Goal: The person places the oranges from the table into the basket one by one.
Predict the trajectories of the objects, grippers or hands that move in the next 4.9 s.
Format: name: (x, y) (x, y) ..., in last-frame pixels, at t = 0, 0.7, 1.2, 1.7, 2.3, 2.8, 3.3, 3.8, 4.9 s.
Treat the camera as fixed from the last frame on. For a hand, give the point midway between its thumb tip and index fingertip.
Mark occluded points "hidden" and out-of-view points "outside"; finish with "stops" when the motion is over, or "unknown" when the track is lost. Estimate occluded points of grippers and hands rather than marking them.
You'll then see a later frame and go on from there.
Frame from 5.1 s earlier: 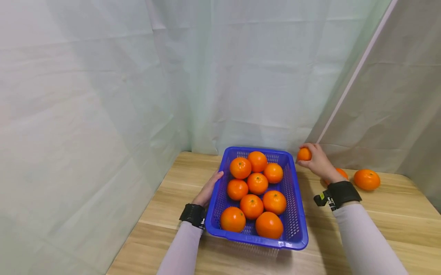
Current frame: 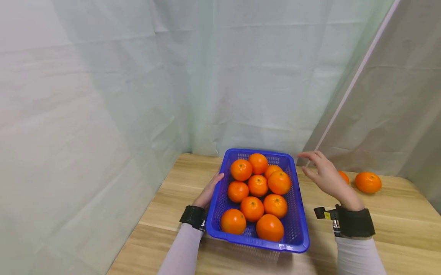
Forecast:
orange: (340, 180) (340, 180) (340, 180) (340, 180) (334, 178) (335, 172) (336, 164) (329, 162) (310, 164)

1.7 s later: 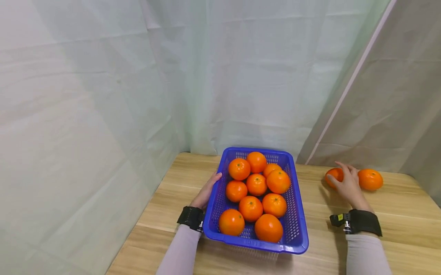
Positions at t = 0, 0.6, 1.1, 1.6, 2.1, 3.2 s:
orange: (335, 178) (334, 177) (335, 170) (336, 163) (329, 161) (308, 164)
right hand: (326, 169) (324, 173) (324, 167) (325, 159) (317, 156) (296, 160)

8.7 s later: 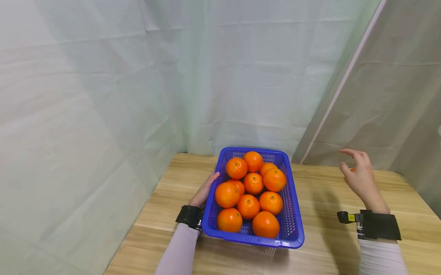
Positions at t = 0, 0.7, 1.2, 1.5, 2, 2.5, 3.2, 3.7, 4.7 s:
orange: hidden (358, 177) (358, 177) (358, 175) (357, 173) (357, 173) (352, 167) (339, 160) (306, 160)

